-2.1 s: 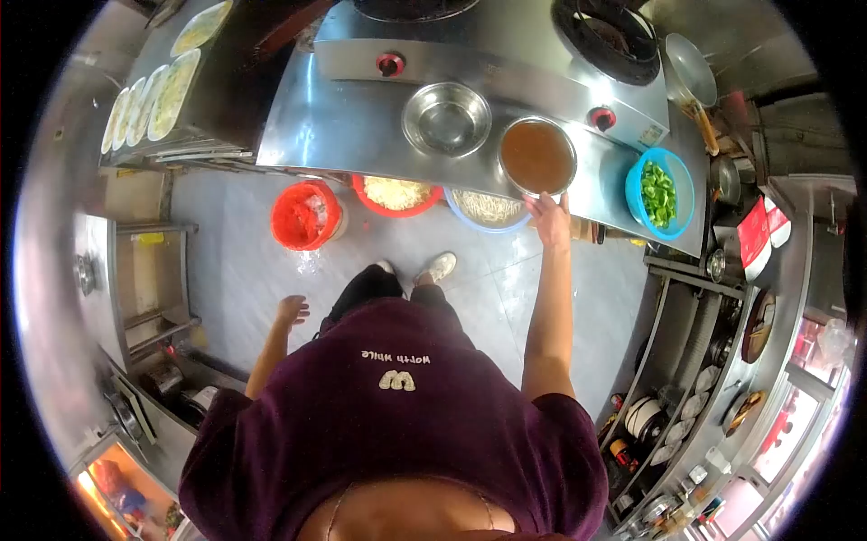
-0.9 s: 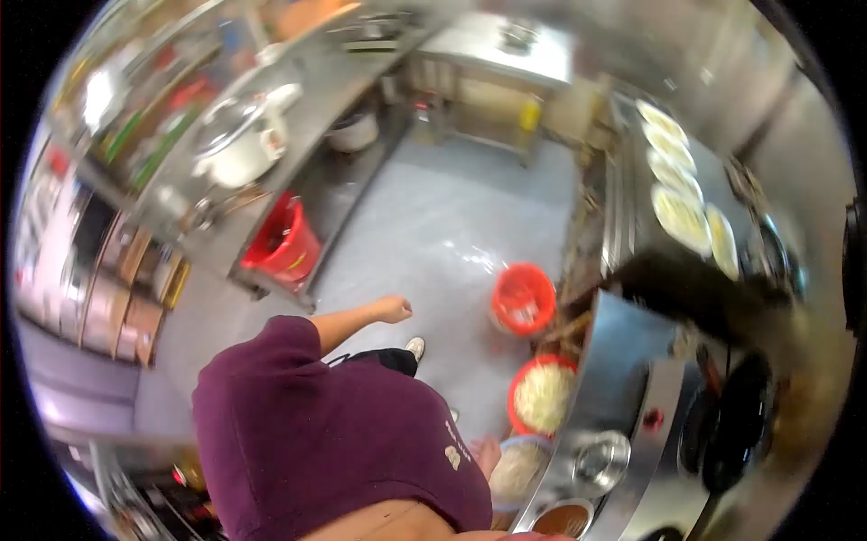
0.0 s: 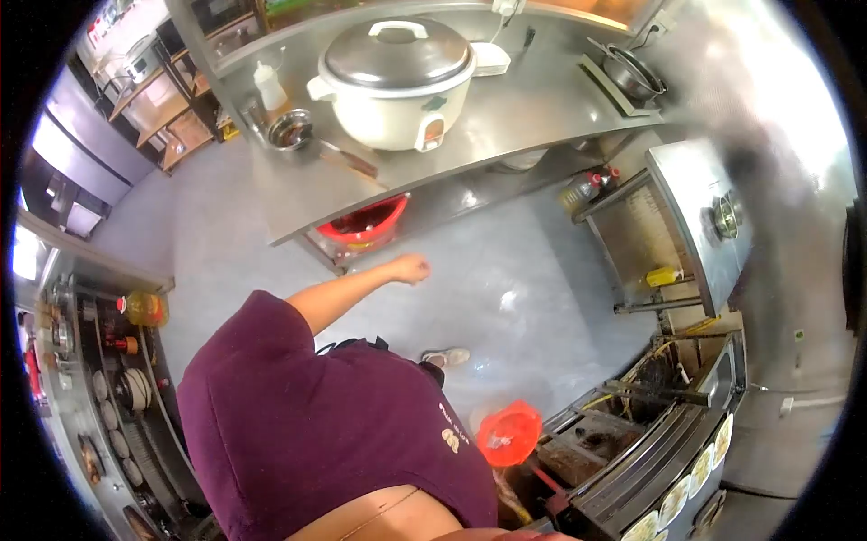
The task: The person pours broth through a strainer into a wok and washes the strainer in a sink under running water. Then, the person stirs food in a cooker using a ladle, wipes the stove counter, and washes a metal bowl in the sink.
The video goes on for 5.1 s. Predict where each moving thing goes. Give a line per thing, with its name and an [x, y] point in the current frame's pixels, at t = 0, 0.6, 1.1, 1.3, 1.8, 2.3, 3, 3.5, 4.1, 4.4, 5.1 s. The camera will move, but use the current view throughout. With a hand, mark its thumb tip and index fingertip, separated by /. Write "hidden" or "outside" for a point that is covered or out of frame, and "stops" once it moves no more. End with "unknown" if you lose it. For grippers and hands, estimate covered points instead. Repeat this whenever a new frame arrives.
metal mesh strainer: hidden hidden outside outside [688, 156] [587, 478] outside outside outside hidden hidden
left hand: [426, 275]/[424, 279] [601, 26]/[589, 23] outside outside [663, 149]/[660, 148] [617, 424]/[618, 425] outside outside outside outside outside
right hand: [475, 432]/[473, 432] [607, 308]/[604, 309] [583, 279]/[580, 284] [591, 269]/[587, 274] [572, 312]/[565, 311] [405, 409]/[402, 407] [316, 416]/[315, 411] [302, 514]/[302, 508] outside outside outside

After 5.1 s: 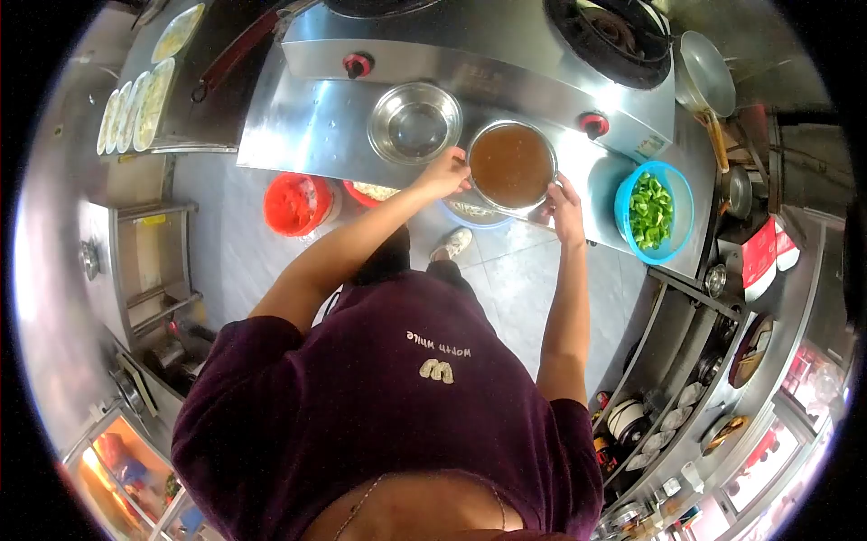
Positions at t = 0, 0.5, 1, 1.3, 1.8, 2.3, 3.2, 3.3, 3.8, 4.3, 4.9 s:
steel broth bowl: [512, 166] [513, 165] [506, 73] outside outside outside outside outside outside outside outside
left hand: [469, 169]/[467, 160] [466, 172]/[464, 163] [433, 83]/[427, 80] outside outside outside outside outside outside outside outside
right hand: [553, 186]/[552, 174] [560, 184]/[559, 169] [580, 89]/[571, 73] outside outside outside outside outside outside outside unknown

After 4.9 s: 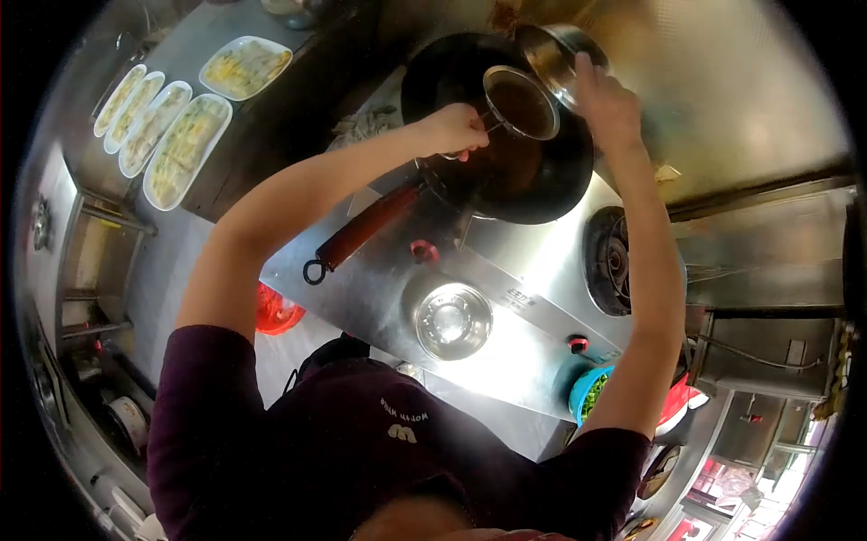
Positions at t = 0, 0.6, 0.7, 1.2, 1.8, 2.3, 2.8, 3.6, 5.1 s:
steel broth bowl: [558, 65] [624, 181] [617, 211] [585, 324] [519, 376] stops
metal mesh strainer: [520, 103] [522, 85] [523, 83] [529, 82] [533, 75] [545, 70] [523, 78] [511, 94] [524, 94]
left hand: [490, 142]/[480, 141] [503, 151]/[489, 149] [507, 155]/[495, 151] [516, 148]/[504, 151] [524, 162]/[510, 155] [526, 173]/[515, 164] [522, 167]/[508, 162] [511, 167]/[505, 168] [522, 164]/[504, 176]
right hand: [587, 81]/[584, 56] [653, 206]/[652, 209] [648, 233]/[649, 237] [607, 354]/[614, 343] [538, 394]/[542, 388] [544, 391]/[541, 386] [554, 400]/[551, 396] stops

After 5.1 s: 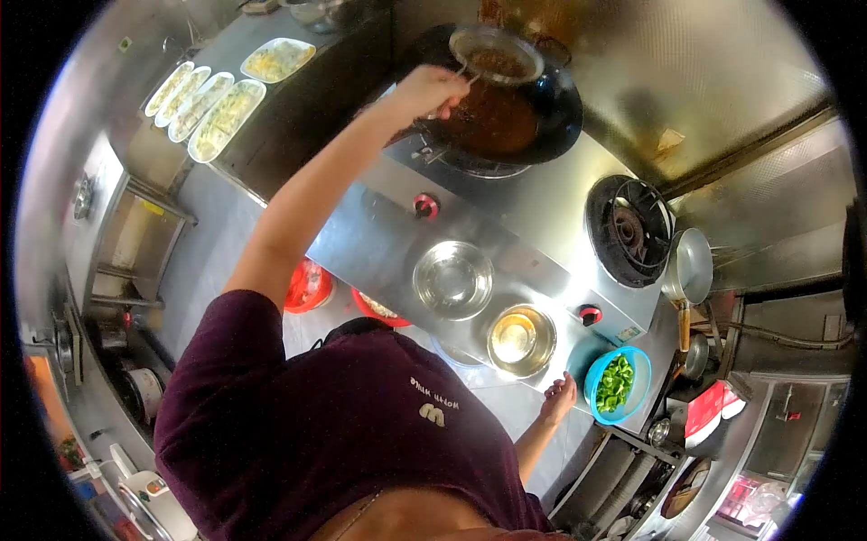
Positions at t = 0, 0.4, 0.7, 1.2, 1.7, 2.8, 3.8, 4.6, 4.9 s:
metal mesh strainer: [496, 55] [483, 78] [509, 31] [496, 61] [486, 80] [486, 80] [501, 41] [486, 72] [498, 8]
left hand: [471, 84]/[461, 99] [463, 103]/[456, 114] [481, 66]/[472, 82] [470, 92]/[463, 105] [468, 100]/[461, 107] [467, 103]/[466, 108] [472, 86]/[469, 92] [463, 68]/[462, 78] [463, 15]/[457, 25]
right hand: [569, 377]/[566, 374] [564, 376]/[560, 372] [569, 378]/[565, 374] [568, 378]/[565, 374] [564, 374]/[561, 370] [555, 372]/[552, 368] [550, 373]/[547, 370] [566, 373]/[562, 368] [572, 375]/[569, 370]

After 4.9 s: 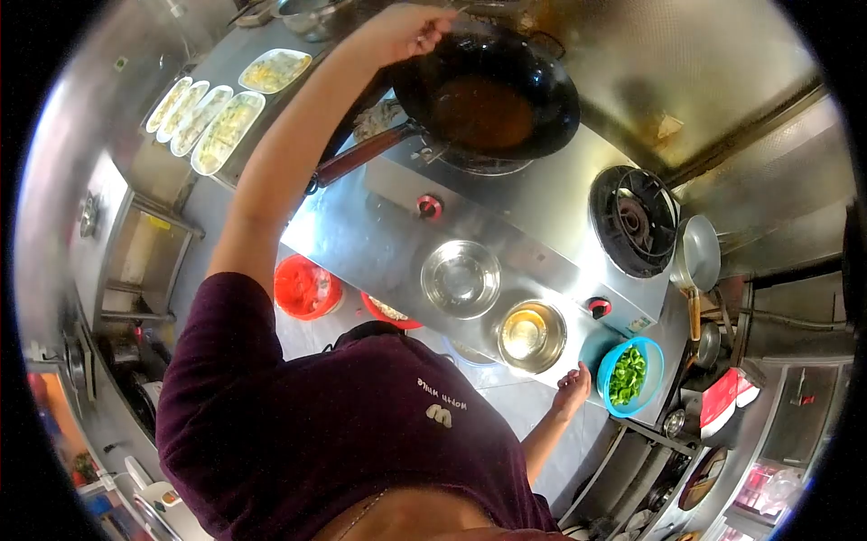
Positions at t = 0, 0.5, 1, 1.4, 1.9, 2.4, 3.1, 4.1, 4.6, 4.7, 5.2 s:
metal mesh strainer: [485, 5] [484, 13] [486, 37] [480, 86] [498, 44] [506, 1] [474, 67] [324, 257] [302, 294] [301, 288] [284, 302]
left hand: [452, 15]/[446, 26] [445, 40]/[439, 50] [463, 63]/[463, 69] [467, 100]/[465, 105] [473, 87]/[472, 95] [478, 58]/[482, 59] [464, 95]/[470, 100] [168, 327]/[172, 306] [309, 326]/[304, 324] [306, 324]/[301, 323] [300, 336]/[302, 340]
right hand: [583, 368]/[580, 364] [581, 365]/[577, 360] [576, 364]/[573, 360] [573, 358]/[570, 354] [573, 358]/[568, 352] [580, 358]/[577, 354] [580, 356]/[577, 351] [443, 364]/[439, 357] [382, 385]/[382, 386] [382, 384]/[382, 385] [361, 371]/[361, 373]

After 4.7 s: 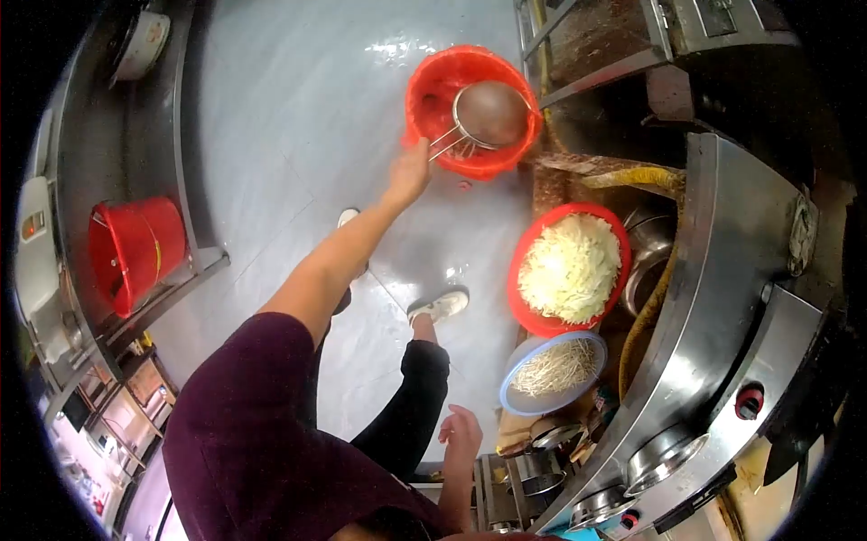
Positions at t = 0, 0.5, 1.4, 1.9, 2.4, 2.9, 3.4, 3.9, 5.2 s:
metal mesh strainer: [490, 115] [452, 103] hidden hidden hidden hidden hidden hidden hidden
left hand: [427, 160]/[422, 149] [406, 176]/[401, 182] unknown
right hand: [459, 419]/[452, 411] [479, 426]/[470, 418] unknown

